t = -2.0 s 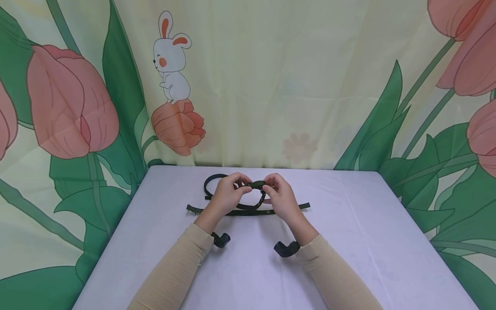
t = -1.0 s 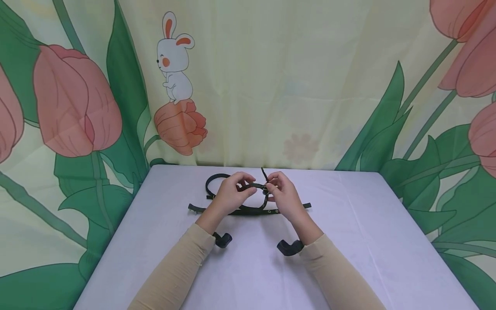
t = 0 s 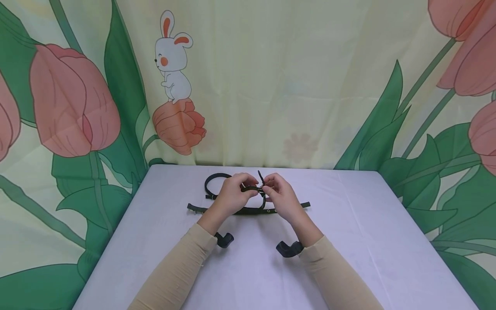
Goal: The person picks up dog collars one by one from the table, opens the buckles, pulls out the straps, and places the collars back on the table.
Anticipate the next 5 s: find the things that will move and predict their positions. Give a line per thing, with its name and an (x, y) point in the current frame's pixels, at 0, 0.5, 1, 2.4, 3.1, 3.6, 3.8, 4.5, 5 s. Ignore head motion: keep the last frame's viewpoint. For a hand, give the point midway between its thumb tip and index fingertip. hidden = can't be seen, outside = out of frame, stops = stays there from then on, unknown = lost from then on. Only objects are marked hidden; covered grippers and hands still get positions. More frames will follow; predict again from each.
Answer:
left hand: (261, 188) (260, 190) (261, 192) (259, 196) (257, 187) (256, 185) (255, 186) (251, 186) (249, 185)

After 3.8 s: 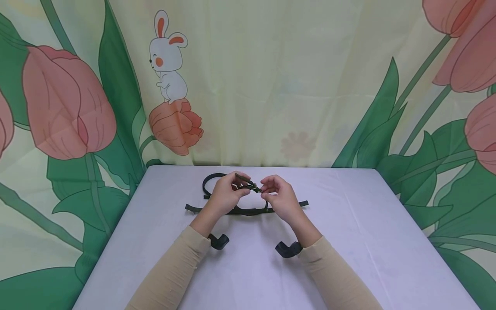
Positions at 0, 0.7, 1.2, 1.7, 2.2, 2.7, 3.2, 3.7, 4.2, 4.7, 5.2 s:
black dog collar with metal buckle: (251, 200) (252, 201) (253, 201) (254, 205) (254, 207) (254, 208) (254, 214) (251, 215) (248, 213) stops
left hand: (253, 185) (249, 186) (246, 185) (251, 187) (254, 190) (244, 186) (239, 183) (229, 181) (219, 185) (212, 186) (204, 190)
right hand: (264, 189) (268, 188) (271, 188) (262, 189) (261, 190) (268, 190) (274, 188) (280, 186) (287, 187) (295, 186) (301, 188)

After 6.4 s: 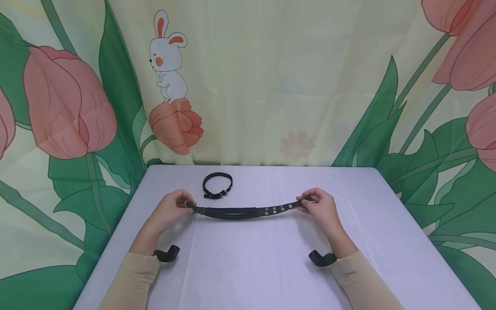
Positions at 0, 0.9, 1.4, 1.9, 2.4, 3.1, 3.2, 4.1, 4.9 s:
left hand: (195, 207) (190, 216) (185, 215) (185, 216) (184, 216) (178, 207) (178, 203) (197, 192) (207, 191)
right hand: (305, 199) (309, 206) (309, 209) (312, 210) (314, 209) (320, 201) (318, 199) (289, 188) (259, 188)

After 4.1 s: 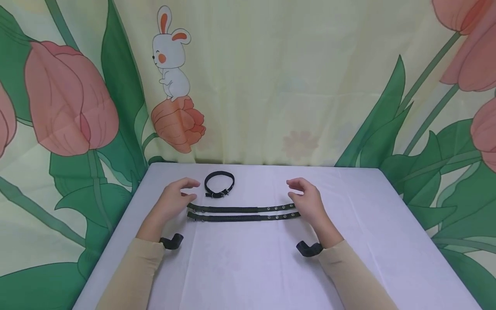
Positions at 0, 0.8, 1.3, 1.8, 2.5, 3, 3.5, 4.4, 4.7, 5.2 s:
black dog collar with metal buckle: (219, 184) (219, 184) (219, 184) (219, 184) (220, 185) (223, 186) (225, 186) (229, 186) (232, 187) (235, 188)
left hand: (199, 191) (209, 190) (210, 191) (213, 193) (215, 195) (215, 195) (218, 193) (224, 189) (227, 188) (232, 186)
right hand: (291, 188) (261, 188) (249, 188) (238, 190) (230, 193) (230, 197) (232, 196) (238, 189) (241, 186) (244, 184)

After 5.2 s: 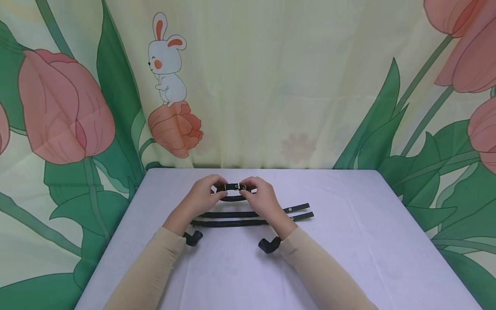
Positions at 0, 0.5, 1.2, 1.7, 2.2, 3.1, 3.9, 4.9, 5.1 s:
black dog collar with metal buckle: (233, 192) (235, 197) (236, 200) (236, 201) (236, 202) (234, 203) (235, 203) stops
left hand: (230, 190) (234, 192) (236, 194) (236, 195) (236, 195) (236, 194) (239, 192) (241, 194) (243, 194)

